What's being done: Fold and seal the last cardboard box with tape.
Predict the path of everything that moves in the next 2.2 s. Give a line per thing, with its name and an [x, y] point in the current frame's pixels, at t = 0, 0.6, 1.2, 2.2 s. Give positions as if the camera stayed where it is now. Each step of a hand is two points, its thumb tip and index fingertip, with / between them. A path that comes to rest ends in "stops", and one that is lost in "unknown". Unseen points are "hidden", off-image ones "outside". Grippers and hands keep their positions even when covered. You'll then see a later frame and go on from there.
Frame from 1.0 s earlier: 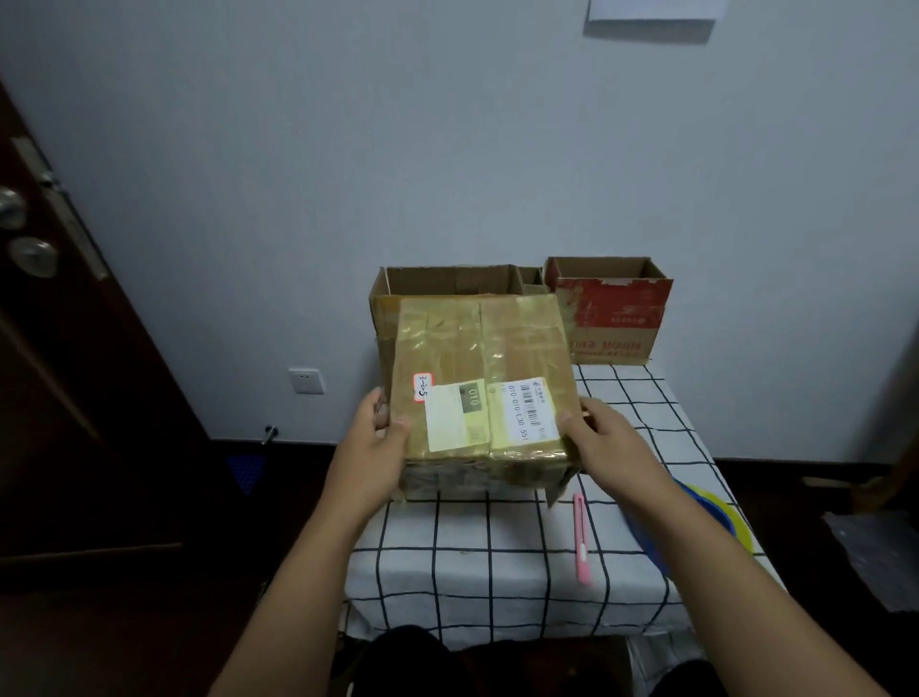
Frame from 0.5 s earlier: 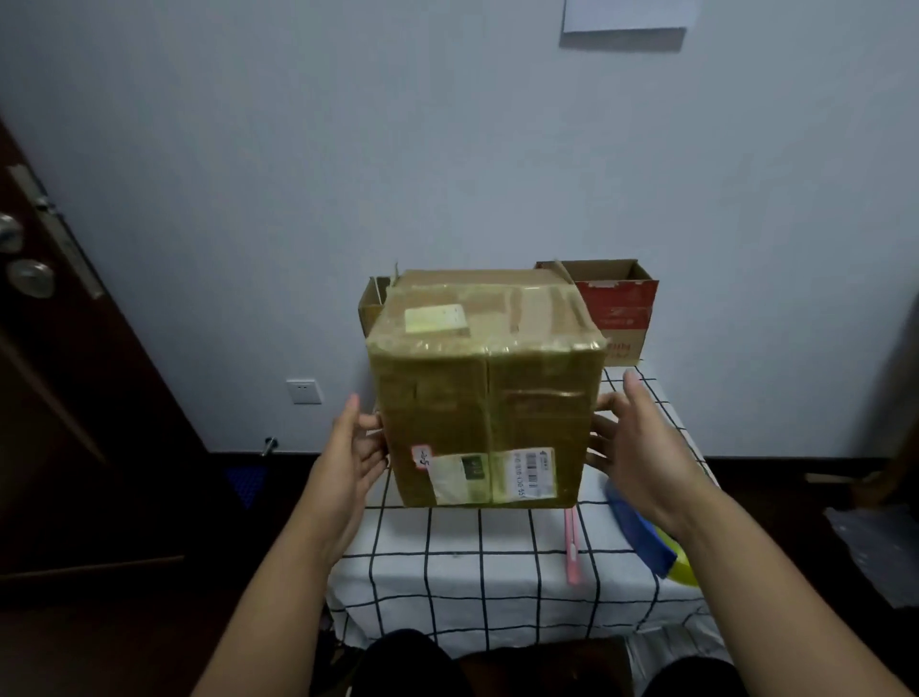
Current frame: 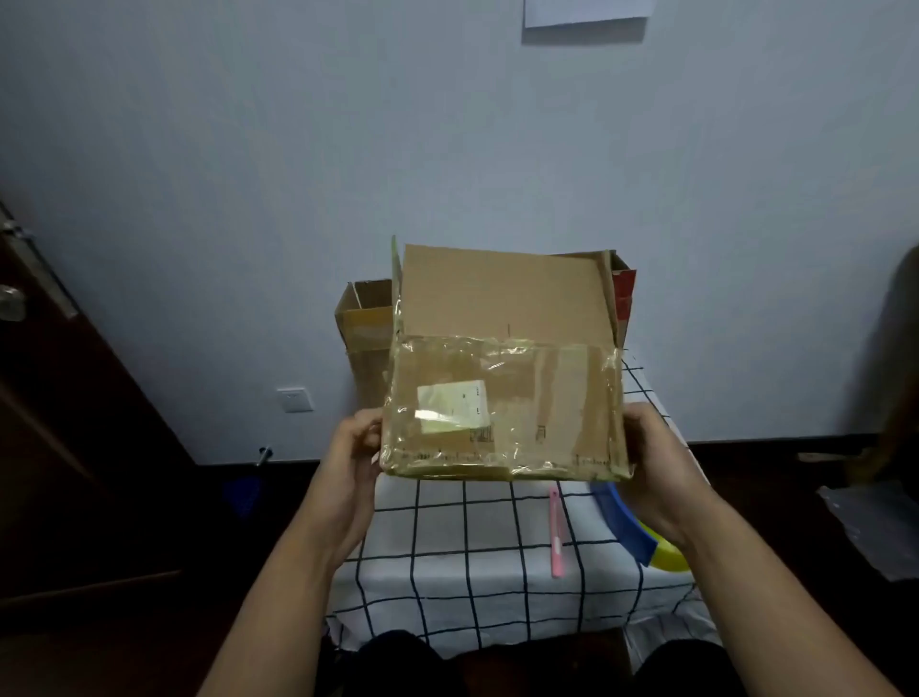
brown taped cardboard box with shipping labels: [505, 371] [595, 381] [591, 350] [556, 348]
left hand: [386, 406]/[415, 426] [534, 411]/[519, 411] [541, 385]/[533, 368] [535, 425]/[496, 386]
right hand: [606, 409]/[570, 422] [662, 418]/[674, 379] [629, 391]/[649, 358] [584, 403]/[616, 364]

